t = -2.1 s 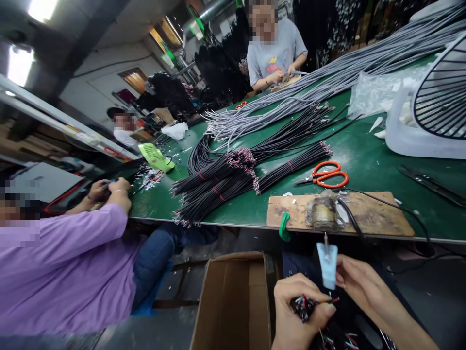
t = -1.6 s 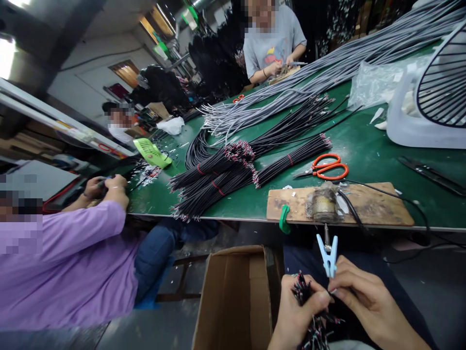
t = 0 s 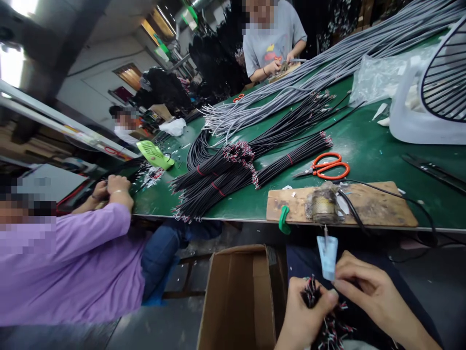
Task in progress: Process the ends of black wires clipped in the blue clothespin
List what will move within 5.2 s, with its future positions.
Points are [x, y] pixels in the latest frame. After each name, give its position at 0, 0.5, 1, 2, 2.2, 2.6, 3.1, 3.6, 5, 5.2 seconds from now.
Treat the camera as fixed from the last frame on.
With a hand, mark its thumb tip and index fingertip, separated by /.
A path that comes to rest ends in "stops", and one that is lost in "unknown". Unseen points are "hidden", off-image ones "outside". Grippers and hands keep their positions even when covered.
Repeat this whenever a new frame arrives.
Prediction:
bundle of black wires: [317, 306] [316, 313] [316, 313] [311, 311] [312, 313] [314, 314] [312, 313] [310, 314] [303, 293] [302, 295]
left hand: [329, 291]/[320, 296] [323, 292]/[321, 296] [324, 291]/[320, 296] [320, 282]/[316, 299] [322, 284]/[318, 298] [318, 281]/[317, 293] [317, 279]/[315, 296] [318, 281]/[314, 296] [331, 287]/[328, 292] [331, 290]/[327, 295]
right hand: [332, 282]/[333, 291] [328, 282]/[330, 296] [331, 284]/[328, 292] [334, 283]/[330, 279] [331, 284]/[326, 283] [334, 283]/[329, 274] [337, 286]/[330, 279] [331, 285]/[326, 278] [329, 240]/[323, 259] [343, 240]/[328, 255]

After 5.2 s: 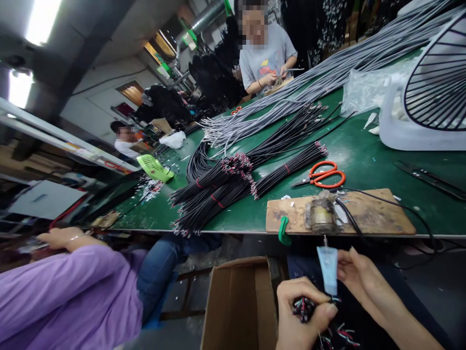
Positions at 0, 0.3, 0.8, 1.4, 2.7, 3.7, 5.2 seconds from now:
bundle of black wires: [306, 312] [317, 325] [320, 330] [324, 335] [310, 328] [314, 324] [319, 334]
right hand: [344, 250]/[330, 267] [332, 294]/[331, 301] [330, 309]/[330, 316] [334, 301]/[337, 314] [336, 270]/[331, 283] [331, 291]/[334, 297] [334, 304]/[343, 322]

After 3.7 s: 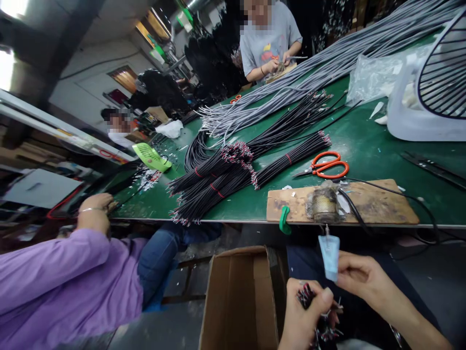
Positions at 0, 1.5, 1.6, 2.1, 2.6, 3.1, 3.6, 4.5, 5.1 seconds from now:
bundle of black wires: [313, 308] [318, 317] [315, 315] [311, 310] [310, 314] [307, 314] [305, 296] [322, 311] [319, 313]
left hand: [329, 293]/[319, 297] [331, 300]/[326, 305] [329, 298]/[324, 304] [336, 301]/[332, 297] [333, 305]/[328, 304] [336, 309]/[330, 306] [333, 286]/[330, 288] [337, 293]/[327, 290] [324, 295]/[325, 298]
right hand: [330, 277]/[333, 283] [333, 290]/[341, 306] [333, 286]/[340, 303] [331, 272]/[334, 284] [341, 296]/[333, 299] [339, 269]/[338, 282] [334, 238]/[318, 251] [333, 275]/[340, 287] [329, 293]/[324, 289]

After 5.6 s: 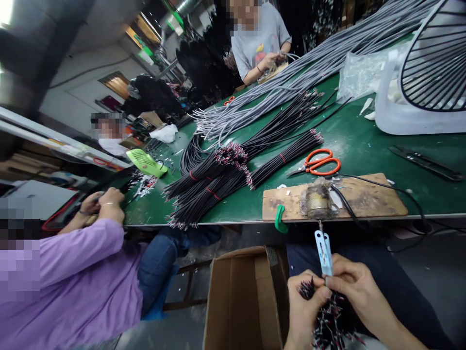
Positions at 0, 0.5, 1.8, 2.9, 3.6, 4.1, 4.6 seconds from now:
bundle of black wires: [317, 306] [309, 309] [311, 309] [313, 313] [313, 314] [307, 324] [309, 333]
left hand: [329, 287]/[328, 292] [314, 275]/[316, 288] [313, 270]/[318, 285] [321, 279]/[323, 289] [319, 279]/[321, 292] [341, 317]/[339, 310] [350, 347]/[349, 340]
right hand: [322, 279]/[328, 287] [328, 274]/[327, 283] [326, 279]/[316, 270] [328, 271]/[325, 279] [329, 280]/[329, 286] [339, 306]/[334, 311] unknown

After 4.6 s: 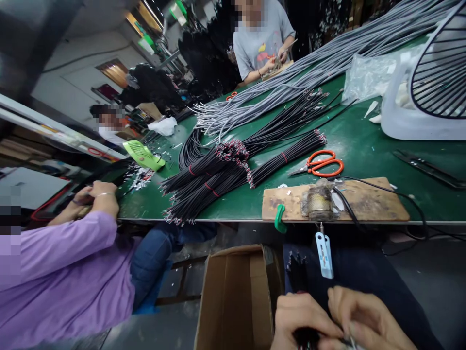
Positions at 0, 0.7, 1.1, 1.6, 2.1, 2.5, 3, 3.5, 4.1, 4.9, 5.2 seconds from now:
bundle of black wires: [306, 335] [303, 326] [295, 304] [299, 303] [318, 310] [317, 310] [308, 310] [310, 307] [301, 305] [301, 303] [296, 309]
left hand: outside/[346, 343] [319, 297]/[323, 302] [317, 285]/[322, 290] [319, 288]/[323, 292] [332, 295]/[323, 291] [322, 287]/[325, 293] [315, 292]/[313, 295] [325, 295]/[325, 297] [323, 291]/[325, 292] [327, 296]/[324, 301] [331, 302]/[329, 304]

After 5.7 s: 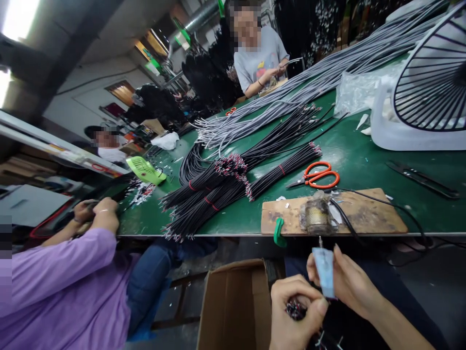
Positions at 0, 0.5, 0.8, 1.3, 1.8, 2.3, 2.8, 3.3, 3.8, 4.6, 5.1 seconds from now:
bundle of black wires: [298, 311] [309, 320] [317, 323] [310, 325] [309, 325] [311, 325] [310, 324] [310, 330] [300, 312] [317, 326] [318, 329]
left hand: [327, 299]/[329, 307] [327, 299]/[326, 303] [319, 302]/[311, 299] [327, 316]/[315, 320] [328, 311]/[311, 330] [329, 311]/[314, 330] [330, 310]/[321, 326] [331, 323]/[326, 322] [329, 309]/[327, 304] [331, 313]/[321, 316] [326, 307]/[322, 307]
right hand: [330, 247]/[314, 271] [329, 298]/[332, 308] [339, 308]/[338, 326] [332, 305]/[328, 310] [332, 302]/[331, 311] [332, 300]/[334, 313] [332, 299]/[332, 308] [332, 285]/[331, 296] [325, 256]/[314, 273] [318, 297]/[320, 308] [322, 293]/[328, 308]

